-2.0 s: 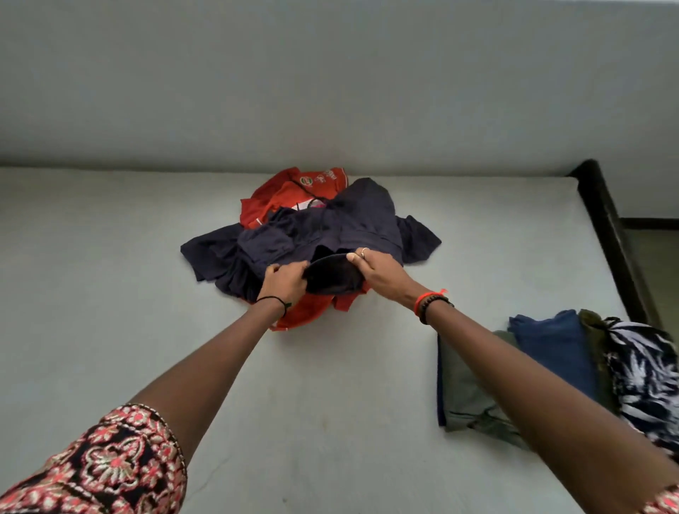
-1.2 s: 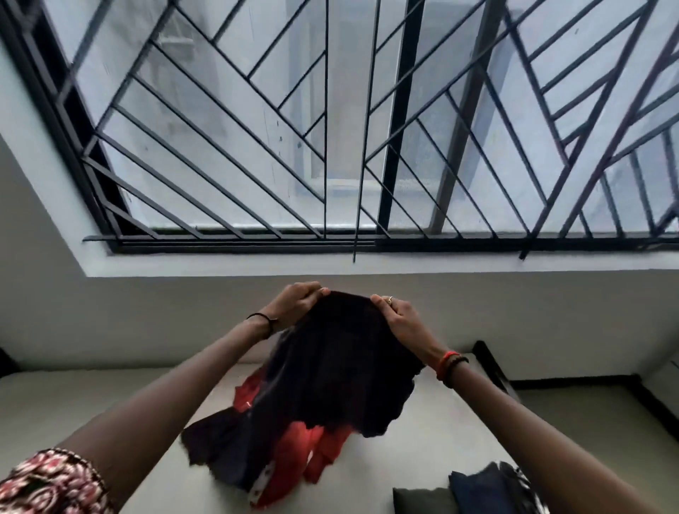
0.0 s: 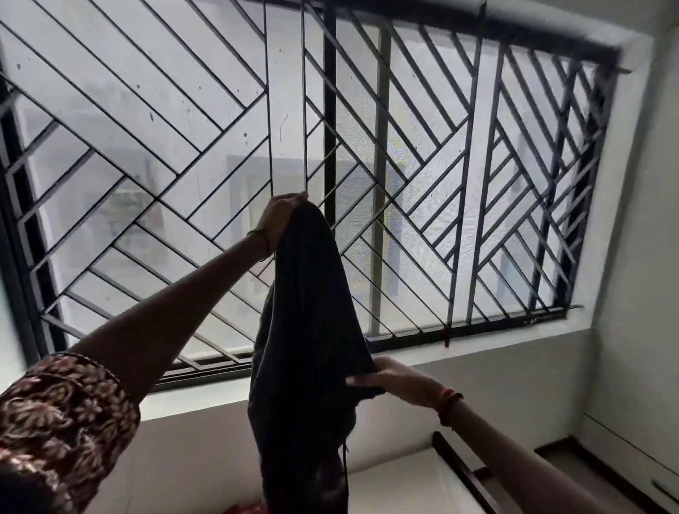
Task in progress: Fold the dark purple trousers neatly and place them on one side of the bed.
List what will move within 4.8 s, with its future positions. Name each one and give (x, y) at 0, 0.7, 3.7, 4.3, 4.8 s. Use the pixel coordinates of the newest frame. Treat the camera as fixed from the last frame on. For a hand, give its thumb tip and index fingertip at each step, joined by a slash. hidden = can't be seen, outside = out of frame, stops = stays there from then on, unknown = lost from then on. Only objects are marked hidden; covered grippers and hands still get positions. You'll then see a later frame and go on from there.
dark purple trousers: (308, 382) (329, 399) (333, 406) (331, 422) (336, 414)
left hand: (308, 196)/(300, 209) (294, 257)/(285, 265) (245, 256)/(225, 246) (245, 271)/(230, 259) (239, 278)/(248, 273)
right hand: (344, 382)/(345, 381) (412, 303)/(427, 301) (441, 254)/(446, 256) (432, 286)/(425, 287) (422, 285)/(418, 272)

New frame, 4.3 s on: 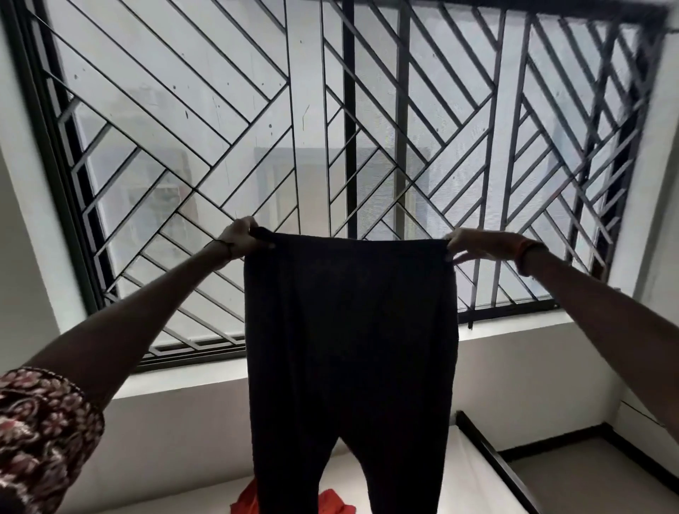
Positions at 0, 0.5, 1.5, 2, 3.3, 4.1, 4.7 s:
dark purple trousers: (350, 376) (354, 370) (353, 357) (354, 364) (354, 371) (328, 360) (324, 351)
left hand: (273, 247)/(260, 237) (268, 252)/(275, 249) (310, 242)/(309, 246) (361, 224)/(350, 232) (377, 205)/(369, 201) (332, 180)/(324, 178) (319, 167)/(315, 163)
right hand: (442, 256)/(436, 260) (433, 257)/(430, 245) (397, 235)/(406, 248) (356, 221)/(365, 237) (366, 190)/(366, 197) (377, 353)/(376, 360) (352, 391)/(356, 378)

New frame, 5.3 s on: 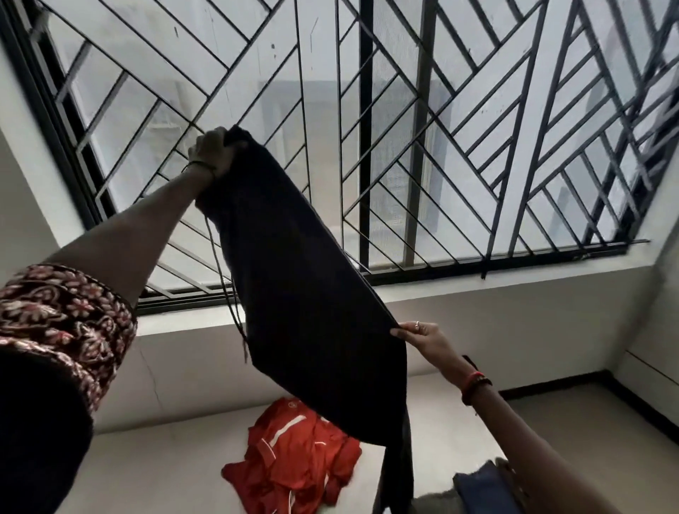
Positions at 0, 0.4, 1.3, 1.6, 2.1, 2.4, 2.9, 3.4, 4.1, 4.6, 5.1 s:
dark purple trousers: (335, 324) (337, 340) (337, 407) (337, 384) (313, 337) (310, 328) (321, 359) (345, 439) (330, 403) (317, 392) (348, 473)

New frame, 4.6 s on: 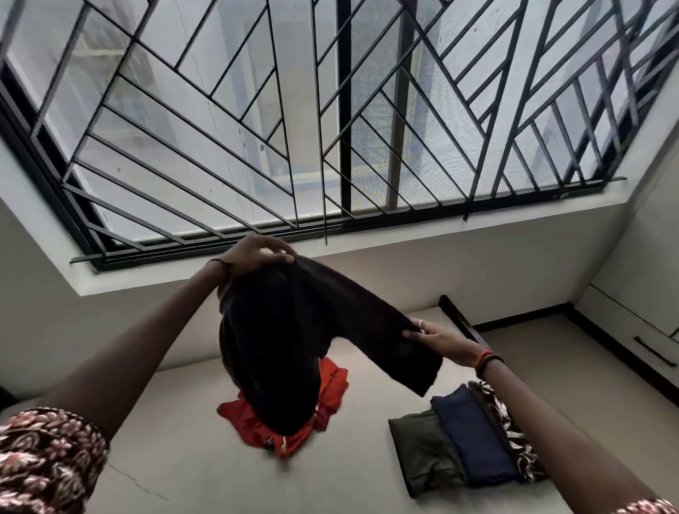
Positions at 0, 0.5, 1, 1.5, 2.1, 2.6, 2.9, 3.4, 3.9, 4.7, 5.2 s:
dark purple trousers: (302, 334) (336, 403) (351, 411) (359, 405) (354, 428) (360, 423) (351, 418) (353, 440) (336, 454) outside (346, 459)
left hand: (292, 263)/(297, 257) (294, 298)/(285, 291) (371, 340)/(363, 313) (357, 361)/(349, 362) (351, 360)/(350, 358) (334, 367)/(342, 373) (350, 368)/(353, 372) (340, 407)/(332, 383) (340, 416)/(328, 398) (315, 459)/(330, 449) (319, 498)/(334, 481)
right hand: (399, 332)/(394, 330) (374, 344)/(373, 329) (357, 356)/(348, 349) (357, 357)/(352, 344) (340, 383)/(335, 351) (341, 408)/(327, 360) (357, 377)/(334, 351) (358, 393)/(347, 381) (373, 423)/(350, 380) (382, 468)/(379, 468) (380, 495)/(357, 475)

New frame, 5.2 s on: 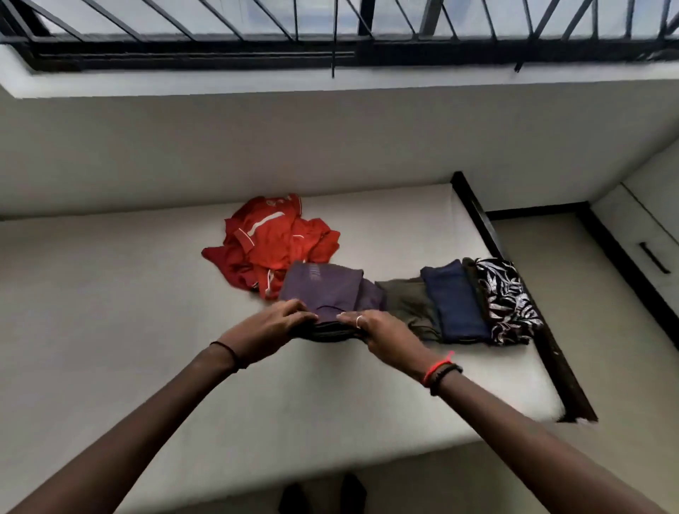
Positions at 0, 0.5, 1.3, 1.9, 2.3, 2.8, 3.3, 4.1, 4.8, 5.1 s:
dark purple trousers: (329, 299) (323, 360) (322, 359) (320, 379) (321, 372) (323, 380) (322, 357) stops
left hand: (296, 328)/(313, 316) (287, 472)/(297, 448) (283, 422)/(285, 433) (274, 441)/(286, 425) (277, 447)/(289, 423) (289, 448)/(292, 439) (296, 393)/(299, 388) (294, 376)/(285, 389) (276, 423)/(292, 389) (285, 412)/(293, 377)
right hand: (360, 334)/(338, 315) (323, 486)/(317, 464) (320, 426)/(328, 430) (323, 450)/(325, 452) (329, 432)/(329, 433) (333, 452)/(353, 424) (345, 367)/(339, 385) (335, 387)/(346, 381) (333, 439)/(335, 390) (350, 416)/(344, 378)

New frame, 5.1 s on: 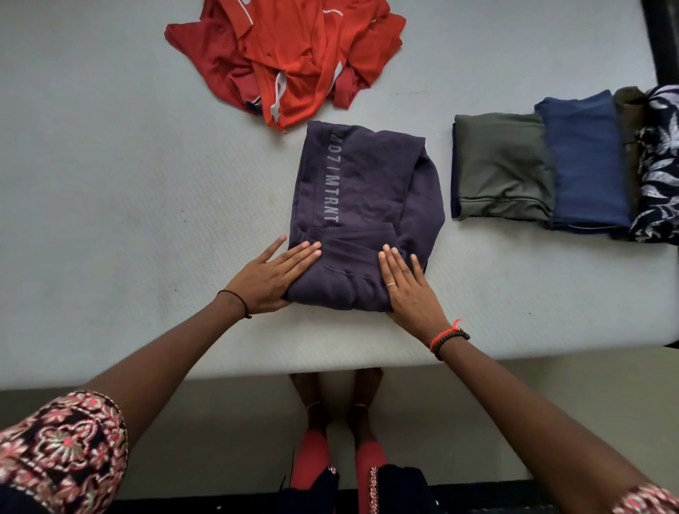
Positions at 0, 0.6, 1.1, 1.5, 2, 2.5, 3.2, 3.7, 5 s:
dark purple trousers: (363, 217) (361, 241) (359, 258) (359, 249) (360, 244) (358, 244) (343, 236) (387, 209) outside
left hand: (299, 292)/(312, 247) (293, 287)/(300, 288) (289, 222)/(304, 249) (312, 201)/(305, 224) (339, 212)/(339, 187) (279, 248)/(261, 262) (317, 222)/(326, 217) (337, 146)/(367, 164) outside
right hand: (389, 306)/(387, 257) (396, 311)/(383, 283) (417, 232)/(430, 237) (413, 206)/(407, 216) (348, 226)/(357, 200) (375, 218)/(385, 191) (359, 208)/(367, 216) (443, 175)/(402, 214) outside

